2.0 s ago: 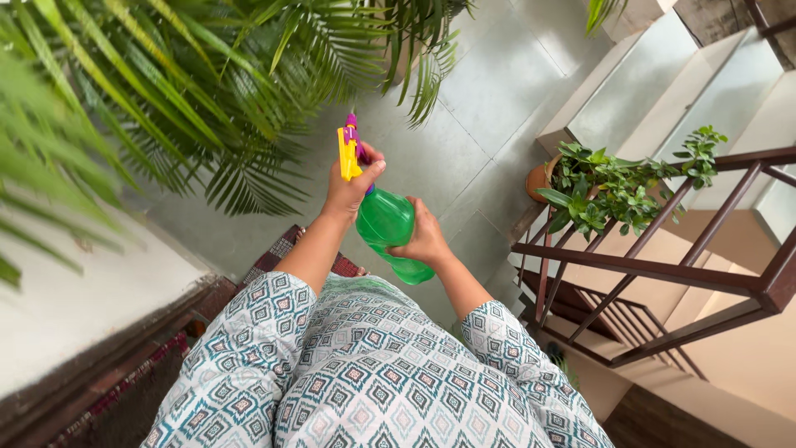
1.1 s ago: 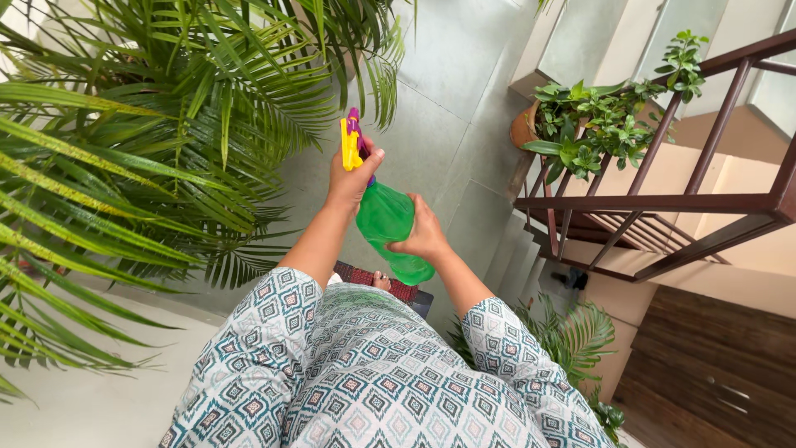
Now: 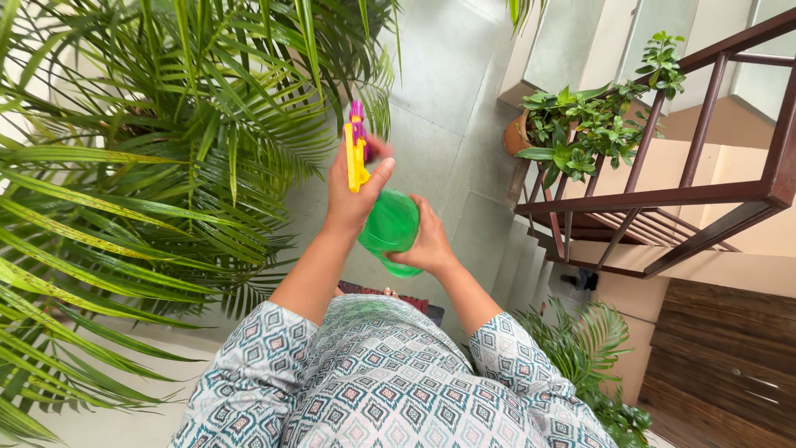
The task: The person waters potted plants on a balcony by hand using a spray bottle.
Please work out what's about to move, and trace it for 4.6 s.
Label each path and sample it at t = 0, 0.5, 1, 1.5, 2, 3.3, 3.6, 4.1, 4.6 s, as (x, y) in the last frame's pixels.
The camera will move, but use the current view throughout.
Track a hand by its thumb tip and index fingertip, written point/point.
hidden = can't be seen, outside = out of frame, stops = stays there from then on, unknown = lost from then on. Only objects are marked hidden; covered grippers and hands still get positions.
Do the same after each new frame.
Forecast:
green spray bottle with yellow and purple trigger: (387, 218) (391, 192) (419, 158) (436, 127) (456, 118) (490, 151) (442, 178) (380, 249) (330, 327)
left hand: (392, 163)/(375, 144) (396, 129)/(374, 114) (423, 92)/(391, 56) (454, 30)/(418, 3) (485, 26)/(460, 8) (529, 82)/(503, 62) (439, 118)/(418, 114) (353, 218)/(328, 215) (281, 319)/(240, 314)
right hand: (385, 252)/(406, 197) (384, 232)/(402, 161) (421, 204)/(418, 122) (433, 174)/(428, 82) (446, 169)/(452, 85) (473, 196)/(481, 126) (444, 213)/(436, 146) (401, 267)/(376, 204) (364, 330)/(324, 275)

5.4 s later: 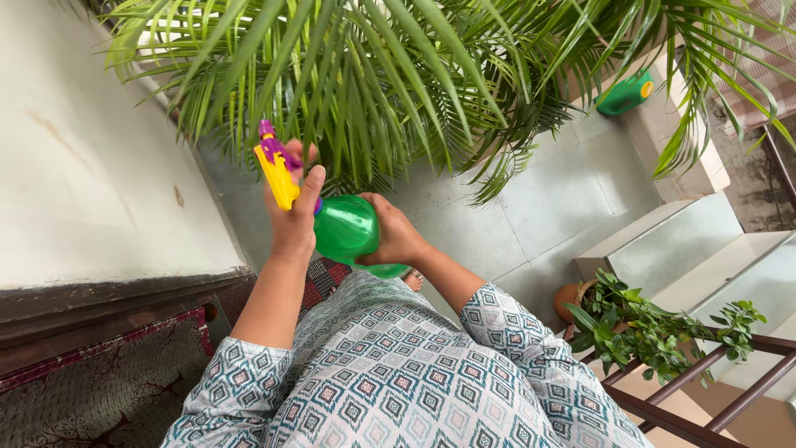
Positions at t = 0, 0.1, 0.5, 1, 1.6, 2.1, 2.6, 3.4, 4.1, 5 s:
green spray bottle with yellow and purple trigger: (342, 224) (332, 227) (313, 237) (355, 243) (411, 268) (427, 290) (423, 309) (465, 285) (545, 205) (538, 211)
left hand: (316, 170)/(294, 154) (305, 175)/(284, 157) (282, 190)/(259, 174) (341, 194)/(323, 174) (412, 219)/(400, 220) (416, 246)/(406, 247) (399, 276)/(387, 270) (469, 243)/(457, 243) (535, 263)/(515, 170) (508, 269)/(491, 177)
right hand: (357, 261)/(358, 193) (351, 263)/(349, 197) (334, 273)/(330, 205) (366, 279)/(370, 216) (417, 300)/(423, 248) (437, 317)/(437, 267) (442, 332)/(433, 284) (467, 313)/(472, 260) (551, 258)/(566, 165) (576, 178)/(626, 87)

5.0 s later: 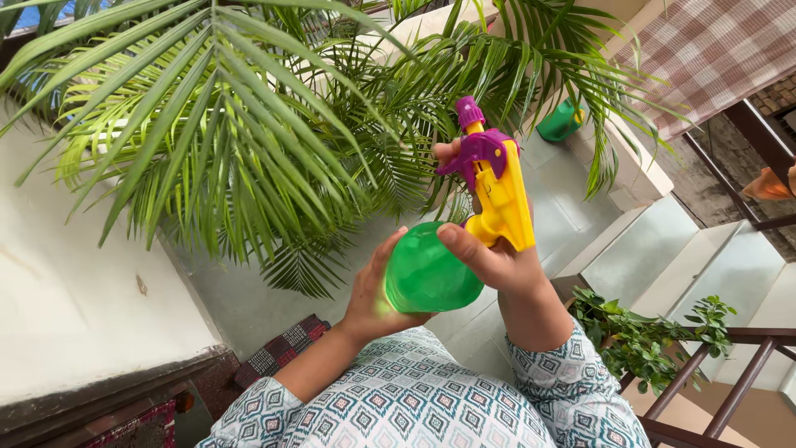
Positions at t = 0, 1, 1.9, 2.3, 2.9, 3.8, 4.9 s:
green spray bottle with yellow and purple trigger: (438, 259) (406, 391) (292, 388) (256, 386) (238, 399) (296, 396) (432, 287)
left hand: (437, 312)/(403, 231) (409, 422)/(361, 328) (304, 433)/(283, 314) (276, 430)/(251, 313) (281, 427)/(240, 325) (310, 433)/(292, 333) (426, 333)/(404, 252)
right hand: (443, 232)/(469, 152) (393, 358)/(415, 278) (258, 324)/(293, 285) (204, 321)/(230, 271) (139, 367)/(168, 299) (259, 351)/(288, 318) (437, 216)/(448, 179)

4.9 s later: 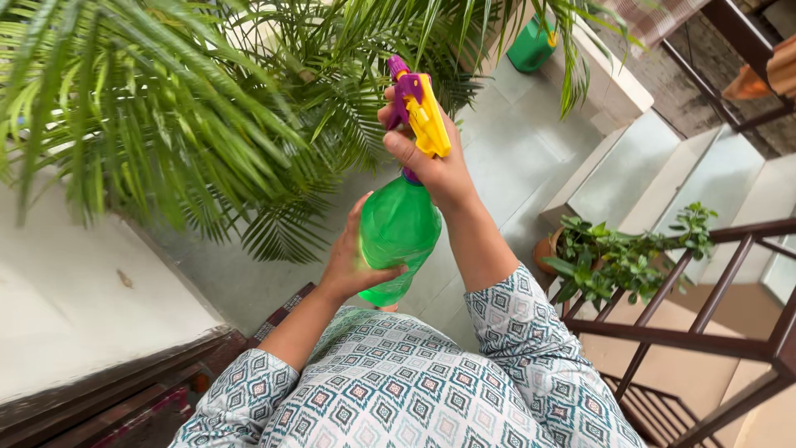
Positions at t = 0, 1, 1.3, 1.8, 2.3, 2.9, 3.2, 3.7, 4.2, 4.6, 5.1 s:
green spray bottle with yellow and purple trigger: (400, 221) (444, 148) (441, 141) (421, 169) (411, 194) (457, 213) (524, 237) (626, 282) (660, 250) (654, 227) (654, 235)
left hand: (406, 271)/(370, 193) (437, 201)/(418, 129) (430, 191)/(418, 117) (417, 213)/(401, 150) (401, 231)/(395, 175) (431, 247)/(446, 193) (488, 261)/(515, 215) (584, 292)/(621, 263) (625, 251)/(656, 240) (629, 224)/(650, 221) (631, 232)/(647, 230)
right hand: (389, 142)/(395, 100) (460, 62)/(466, 40) (467, 49)/(472, 46) (433, 91)/(437, 91) (432, 129)/(435, 128) (501, 168)/(510, 156) (586, 207)/(595, 198) (699, 274)/(711, 273) (717, 254)/(731, 257) (700, 236)/(706, 240) (699, 242)/(700, 245)

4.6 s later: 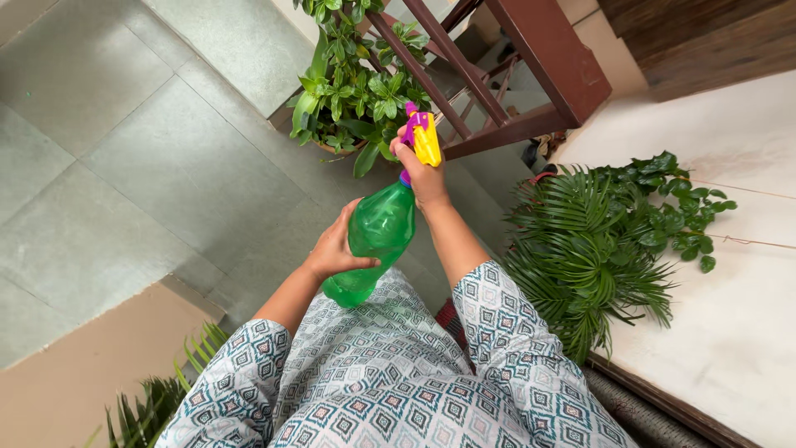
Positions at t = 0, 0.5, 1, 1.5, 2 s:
green spray bottle with yellow and purple trigger: (382, 223) (382, 188) (379, 177) (374, 178) (388, 183)
left hand: (377, 264)/(363, 198) (379, 228)/(364, 169) (378, 217)/(358, 161) (377, 216)/(351, 163) (385, 220)/(366, 164)
right hand: (398, 146)/(403, 133) (395, 111)/(398, 104) (377, 95)/(378, 96) (364, 94)/(367, 96) (395, 101)/(395, 105)

